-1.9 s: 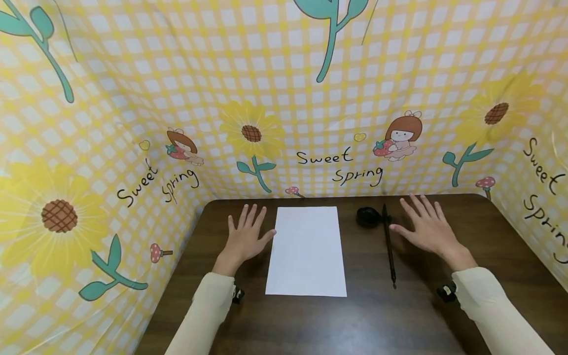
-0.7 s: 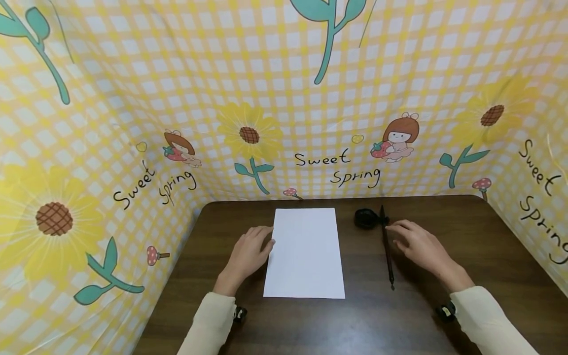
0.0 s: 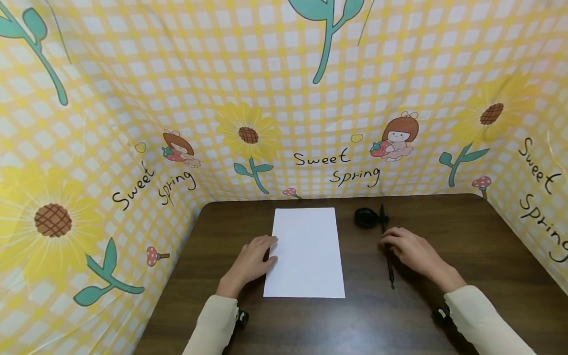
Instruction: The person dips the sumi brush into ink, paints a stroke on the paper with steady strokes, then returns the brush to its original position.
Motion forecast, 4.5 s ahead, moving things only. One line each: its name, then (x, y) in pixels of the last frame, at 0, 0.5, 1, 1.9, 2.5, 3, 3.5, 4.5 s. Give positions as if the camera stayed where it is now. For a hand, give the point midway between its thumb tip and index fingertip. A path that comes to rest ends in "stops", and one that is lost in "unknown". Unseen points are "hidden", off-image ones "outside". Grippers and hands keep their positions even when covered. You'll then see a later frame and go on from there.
dark sumi ink brush: (387, 247) (387, 247) (386, 248) (383, 241) (388, 226) (391, 211) (397, 202) (404, 198)
right hand: (374, 245) (372, 246) (373, 247) (372, 241) (376, 226) (379, 211) (380, 204) (386, 196)

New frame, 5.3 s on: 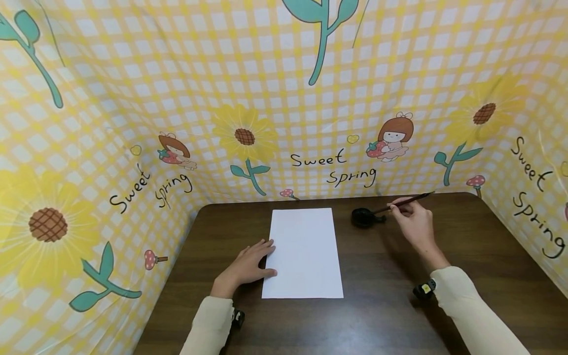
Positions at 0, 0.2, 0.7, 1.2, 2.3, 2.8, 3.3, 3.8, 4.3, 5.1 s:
dark sumi ink brush: (399, 204) (397, 206) (397, 206) (397, 205) (403, 203) (399, 206) (397, 205) (401, 202) (406, 201) (410, 202)
right hand: (380, 204) (379, 205) (379, 206) (378, 203) (385, 201) (382, 205) (380, 204) (384, 201) (391, 199) (396, 199)

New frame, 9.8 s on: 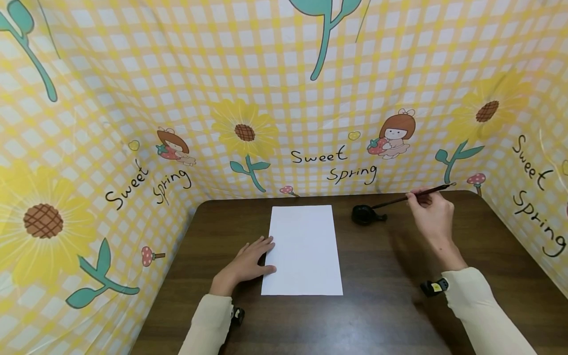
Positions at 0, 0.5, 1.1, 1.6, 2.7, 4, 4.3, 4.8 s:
dark sumi ink brush: (411, 196) (407, 194) (405, 192) (401, 190) (376, 194) (340, 211) (334, 215) (325, 223)
right hand: (399, 193) (395, 189) (391, 186) (386, 186) (362, 191) (327, 209) (322, 213) (311, 222)

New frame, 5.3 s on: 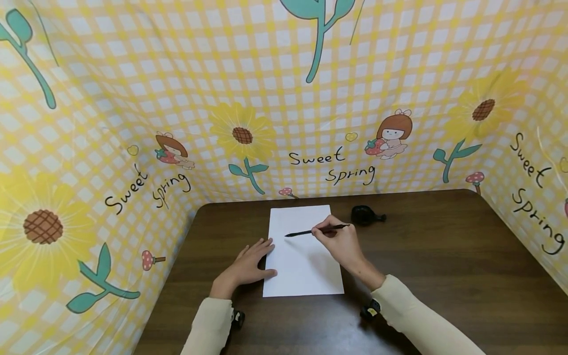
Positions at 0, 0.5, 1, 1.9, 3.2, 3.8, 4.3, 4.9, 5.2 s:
dark sumi ink brush: (317, 231) (315, 234) (313, 236) (312, 240) (314, 241) (318, 239) (321, 239) (327, 238) (330, 238)
right hand: (304, 229) (301, 233) (299, 235) (297, 239) (301, 239) (305, 238) (308, 237) (315, 237) (317, 236)

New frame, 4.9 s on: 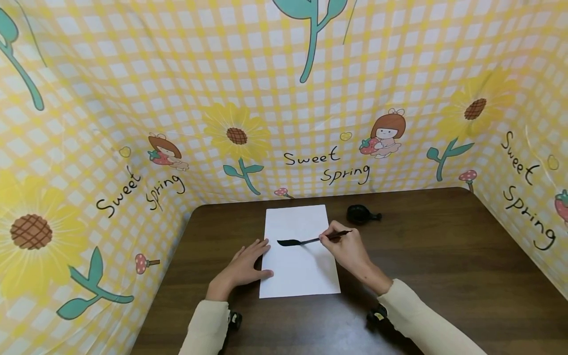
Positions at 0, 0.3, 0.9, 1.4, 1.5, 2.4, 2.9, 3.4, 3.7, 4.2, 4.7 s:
dark sumi ink brush: (323, 238) (326, 237) (330, 236) (335, 236) (336, 236) (342, 235) (342, 234) (342, 233) (344, 232) (352, 224) (359, 216)
right hand: (311, 237) (313, 236) (318, 236) (322, 236) (324, 236) (330, 234) (330, 234) (331, 232) (332, 231) (339, 222) (346, 213)

